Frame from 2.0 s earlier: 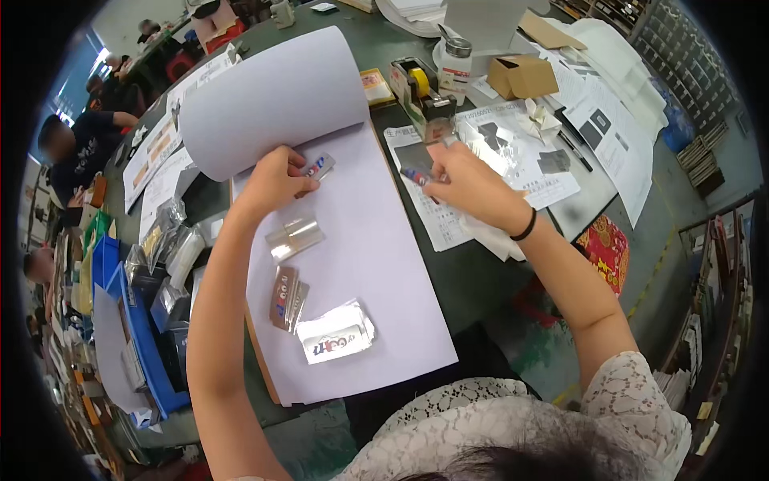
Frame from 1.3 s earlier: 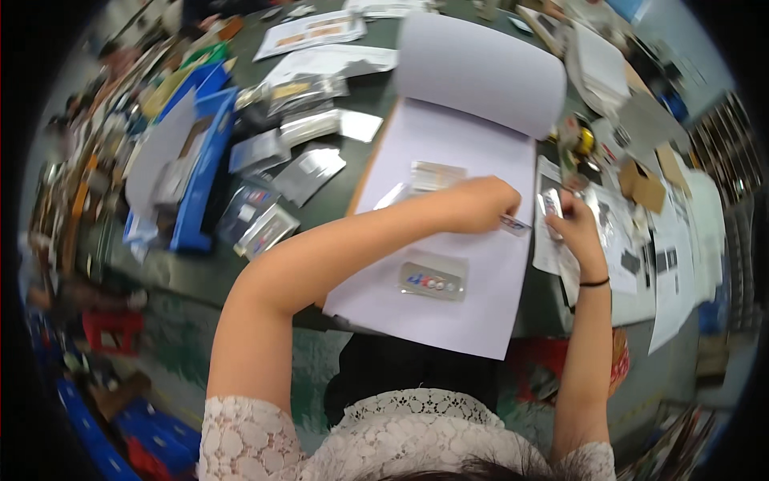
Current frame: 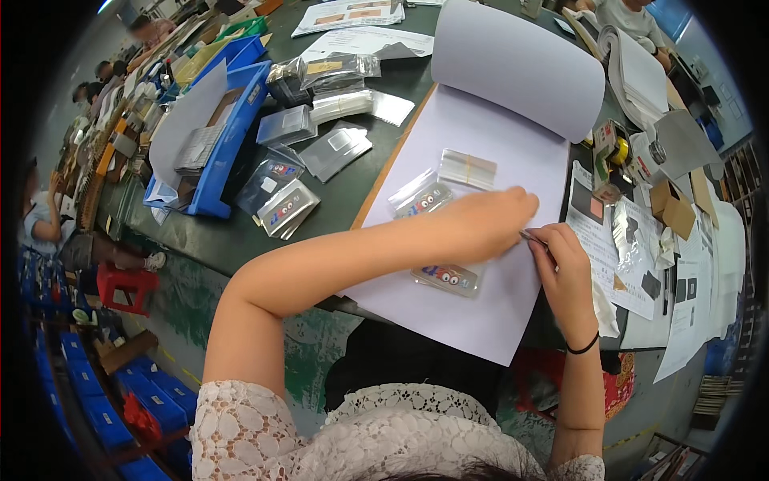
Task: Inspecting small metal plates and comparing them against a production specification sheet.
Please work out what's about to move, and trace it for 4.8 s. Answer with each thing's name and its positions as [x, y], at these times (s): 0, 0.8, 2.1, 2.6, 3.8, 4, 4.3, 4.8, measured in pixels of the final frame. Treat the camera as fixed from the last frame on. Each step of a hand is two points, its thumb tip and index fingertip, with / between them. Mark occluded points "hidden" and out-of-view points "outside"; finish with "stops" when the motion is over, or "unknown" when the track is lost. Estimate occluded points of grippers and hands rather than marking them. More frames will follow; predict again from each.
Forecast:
metal logo plate in clear sleeve: [526, 233] [515, 195] [541, 201] [552, 200] [142, 201] [149, 178] [163, 169] hidden
metal logo plate: [532, 237] [524, 198] [544, 202] [552, 202] [142, 201] [149, 178] [163, 169] hidden
left hand: [515, 231]/[518, 218] [485, 192]/[481, 190] [539, 189]/[537, 187] [580, 171]/[577, 164] [137, 207]/[140, 205] [142, 183]/[144, 182] [156, 174]/[157, 176] [148, 178]/[149, 182]
right hand: [538, 245]/[538, 235] [537, 215]/[538, 209] [579, 223]/[588, 186] [577, 213]/[587, 181] [563, 234]/[559, 224] [564, 237]/[559, 228] [566, 240]/[560, 230] [562, 248]/[557, 239]

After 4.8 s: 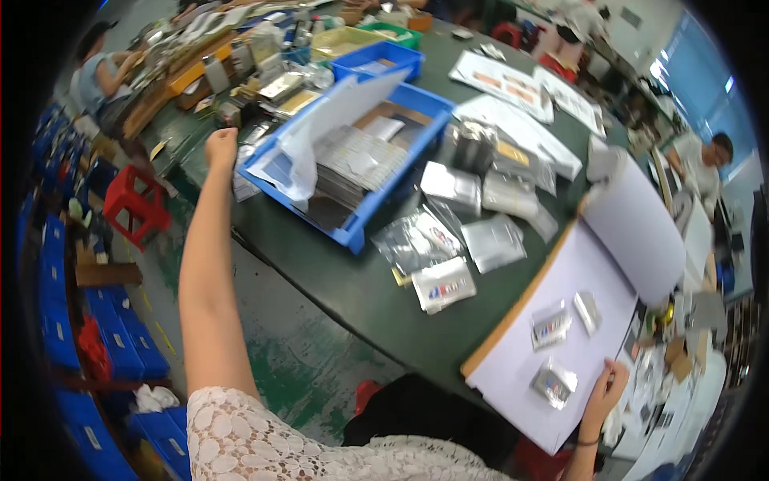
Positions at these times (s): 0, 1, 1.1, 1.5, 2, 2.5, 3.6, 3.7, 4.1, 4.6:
metal logo plate in clear sleeve: hidden [561, 382] [561, 382] [561, 382] [556, 382] [551, 384] [592, 292] [592, 275] stops
metal logo plate in clear sleeve: hidden [567, 316] [567, 316] [567, 316] [567, 316] [567, 316] [567, 316] [567, 316] [556, 319] [571, 350]
left hand: [234, 126]/[231, 130] [527, 393]/[579, 357] [531, 395]/[578, 359] [532, 400]/[571, 358] [546, 372]/[556, 350] [549, 373]/[556, 355] [598, 280]/[594, 270] [600, 258]/[594, 251] [530, 303]/[524, 297] [556, 332]/[554, 329]
right hand: [608, 371]/[608, 364] [588, 391]/[599, 379] stops

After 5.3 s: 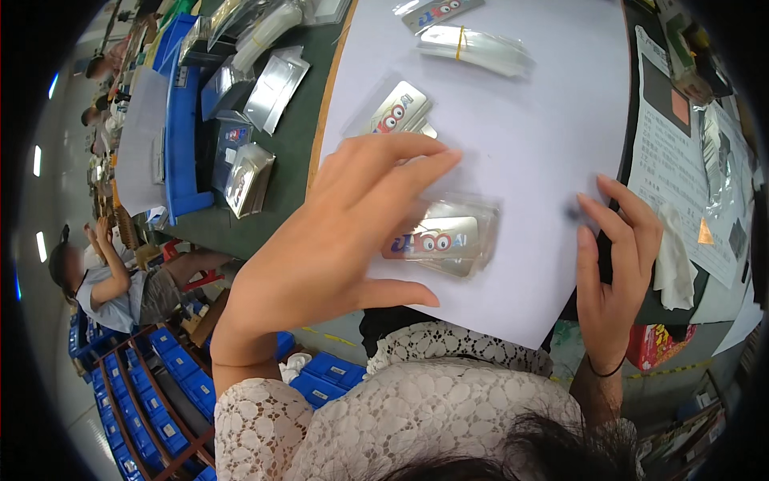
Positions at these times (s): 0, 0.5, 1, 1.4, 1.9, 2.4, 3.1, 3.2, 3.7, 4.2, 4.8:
stack of sleeved metal plates: [442, 236] [448, 236] [446, 240] [450, 239] [453, 241] [444, 236] [434, 332] [437, 328] [450, 341] [411, 295] [401, 307]
metal logo plate in clear sleeve: [430, 238] [438, 243] [438, 246] [441, 248] [447, 251] [420, 238] hidden hidden hidden hidden hidden
sleeved metal plate with QR code: hidden hidden hidden hidden hidden hidden hidden hidden hidden [431, 302] [403, 314]
left hand: [425, 296]/[451, 163] [422, 247]/[452, 178] [426, 256]/[432, 214] [423, 259]/[426, 219] [431, 260]/[433, 221] [462, 278]/[449, 230] [431, 401]/[482, 363] [426, 391]/[483, 357] [453, 368]/[499, 313] [413, 312]/[464, 266] [426, 334]/[437, 280]
right hand: [592, 233]/[590, 204] [592, 230]/[592, 204] [590, 227]/[590, 202] [592, 226]/[591, 201] [594, 225]/[592, 200] [591, 243]/[592, 216] [446, 342]/[430, 285] [451, 342]/[433, 277] [443, 343]/[416, 295] [446, 322]/[462, 286] [434, 301]/[440, 292]

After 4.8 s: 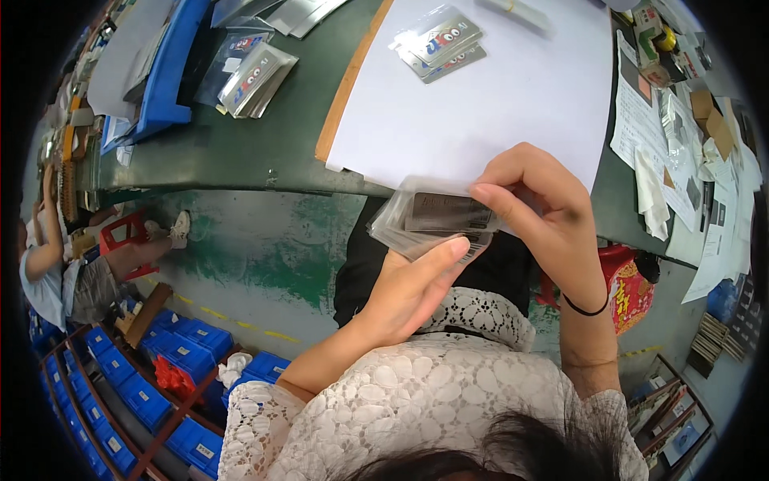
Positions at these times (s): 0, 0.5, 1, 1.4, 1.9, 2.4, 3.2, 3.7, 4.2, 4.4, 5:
sleeved metal plate with QR code: [449, 213] [505, 160] [498, 155] hidden hidden hidden hidden hidden hidden hidden hidden
sleeved metal plate with QR code: hidden [451, 229] [478, 193] [494, 154] hidden hidden hidden hidden hidden hidden hidden
sleeved metal plate with QR code: hidden hidden [451, 227] [453, 226] [501, 157] [497, 144] hidden hidden hidden hidden hidden
sleeved metal plate with QR code: hidden hidden hidden hidden [452, 228] [473, 201] hidden hidden hidden hidden hidden
sleeved metal plate with QR code: hidden hidden hidden hidden hidden [445, 230] [495, 160] [497, 142] hidden hidden hidden
sleeved metal plate with QR code: hidden hidden hidden hidden hidden hidden [448, 227] [449, 221] [498, 137] [498, 137] hidden
sleeved metal plate with QR code: hidden hidden hidden hidden hidden hidden hidden hidden [446, 223] [451, 218] [504, 139]
right hand: [483, 196]/[486, 189] [529, 156]/[538, 131] [510, 188]/[513, 177] [493, 212]/[503, 187] [529, 152]/[533, 135] [508, 184]/[505, 172] [525, 166]/[525, 146] [489, 210]/[493, 194] [497, 192]/[502, 162] [476, 214]/[485, 197] [525, 143]/[529, 118]

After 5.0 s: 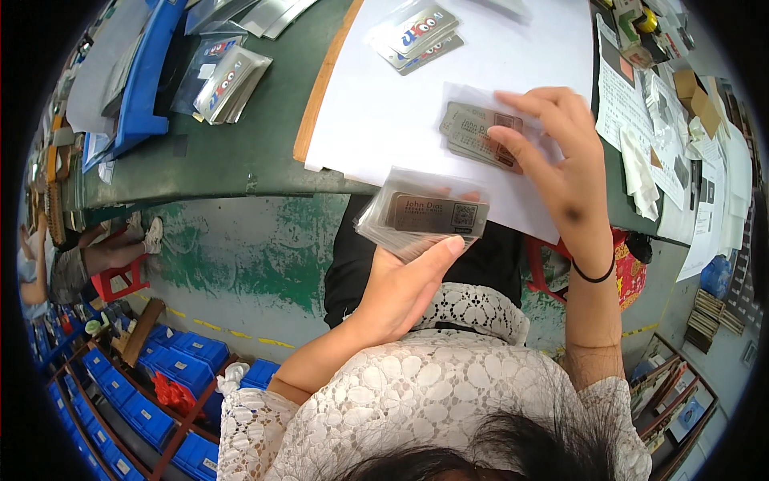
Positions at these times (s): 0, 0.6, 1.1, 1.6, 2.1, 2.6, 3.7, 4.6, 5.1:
sleeved metal plate with QR code: [439, 215] [438, 214] [487, 131] [481, 128] hidden hidden hidden hidden hidden
sleeved metal plate with QR code: hidden hidden [434, 213] [456, 185] [478, 127] hidden hidden hidden hidden
sleeved metal plate with QR code: hidden hidden hidden [433, 216] [438, 204] [467, 138] hidden hidden hidden
sleeved metal plate with QR code: hidden hidden hidden hidden hidden hidden [436, 207] [468, 143] hidden
sleeved metal plate with QR code: hidden hidden hidden hidden hidden hidden hidden [433, 211] [472, 147]
right hand: [508, 129]/[511, 103] [480, 183]/[481, 168] [507, 140]/[514, 117] [495, 166]/[499, 157] [476, 190]/[479, 174] [479, 191]/[478, 168] [507, 153]/[504, 140] [488, 178]/[493, 154] [498, 158]/[506, 140]

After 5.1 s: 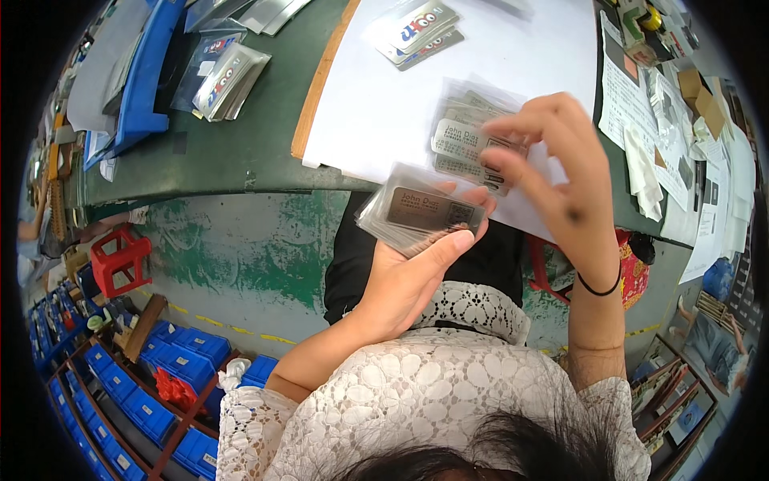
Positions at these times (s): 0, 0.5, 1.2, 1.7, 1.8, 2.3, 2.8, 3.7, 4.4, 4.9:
stack of sleeved metal plates: [422, 213] [422, 216] [420, 214] [422, 213] [421, 213] [421, 213] [417, 211] [417, 214] [406, 210] [398, 213]
sleeved metal plate with QR code: hidden hidden [456, 169] [462, 135] [462, 135] hidden hidden hidden hidden hidden
sleeved metal plate with QR code: hidden hidden [434, 212] [436, 206] [436, 206] [470, 143] [461, 127] hidden hidden hidden
sleeved metal plate with QR code: hidden hidden hidden hidden hidden [432, 211] [452, 165] hidden hidden hidden
left hand: [465, 237]/[452, 181] [462, 244]/[449, 181] [460, 238]/[453, 184] [463, 233]/[453, 180] [463, 234]/[453, 181] [465, 237]/[456, 178] [461, 233]/[455, 180] [462, 233]/[456, 188] [453, 227]/[443, 179] [439, 229]/[422, 178]
right hand: [500, 155]/[508, 137] [490, 178]/[494, 170] [492, 164]/[502, 152] [477, 191]/[492, 179] [475, 191]/[495, 181] [502, 147]/[511, 129] [491, 161]/[502, 149] [498, 152]/[520, 102] [462, 165]/[497, 117] [438, 176]/[454, 152]

